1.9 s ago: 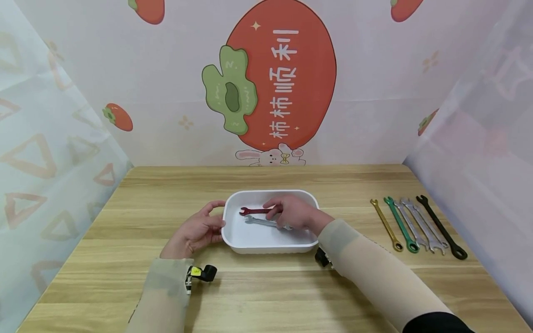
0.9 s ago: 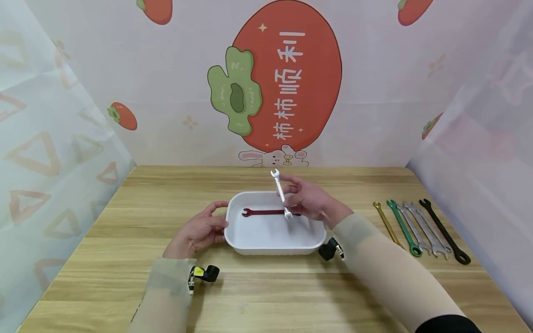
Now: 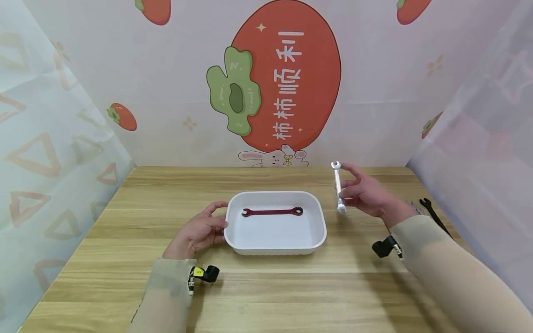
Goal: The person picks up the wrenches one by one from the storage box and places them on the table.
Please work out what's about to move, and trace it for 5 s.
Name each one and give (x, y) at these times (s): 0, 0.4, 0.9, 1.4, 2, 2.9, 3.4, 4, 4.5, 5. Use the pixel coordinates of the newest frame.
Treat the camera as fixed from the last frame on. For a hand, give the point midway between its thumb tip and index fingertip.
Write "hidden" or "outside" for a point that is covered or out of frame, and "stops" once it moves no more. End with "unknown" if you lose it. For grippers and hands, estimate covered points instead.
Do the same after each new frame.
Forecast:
small silver open-end wrench: (339, 187) (370, 197) (375, 218) (373, 225) stops
dark red combination wrench: (272, 212) (272, 212) (272, 212) (272, 212) (272, 212) (272, 212) (272, 212) (273, 215) (274, 219) (282, 224)
right hand: (339, 180) (371, 188) (376, 207) (372, 216) (378, 217) (367, 175) (287, 178) (273, 192) (268, 201) (265, 214)

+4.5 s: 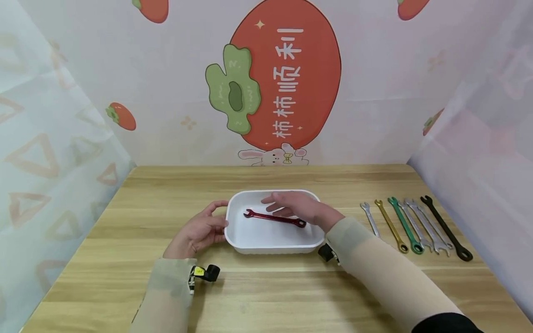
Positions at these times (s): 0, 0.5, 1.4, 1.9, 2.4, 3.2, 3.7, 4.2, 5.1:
dark red combination wrench: (275, 218) (282, 223) (282, 225) (283, 224) (283, 224) (283, 210) (287, 206) (299, 189) (355, 206)
right hand: (268, 200) (266, 213) (271, 220) (274, 219) (276, 221) (275, 204) (279, 195) (295, 174) (353, 191)

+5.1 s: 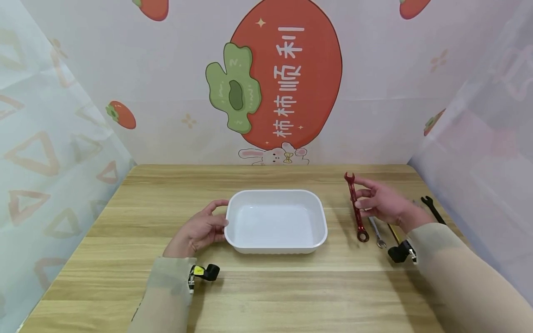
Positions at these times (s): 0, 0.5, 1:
dark red combination wrench: (356, 206) (361, 220) (360, 226)
right hand: (354, 191) (359, 205) (357, 211)

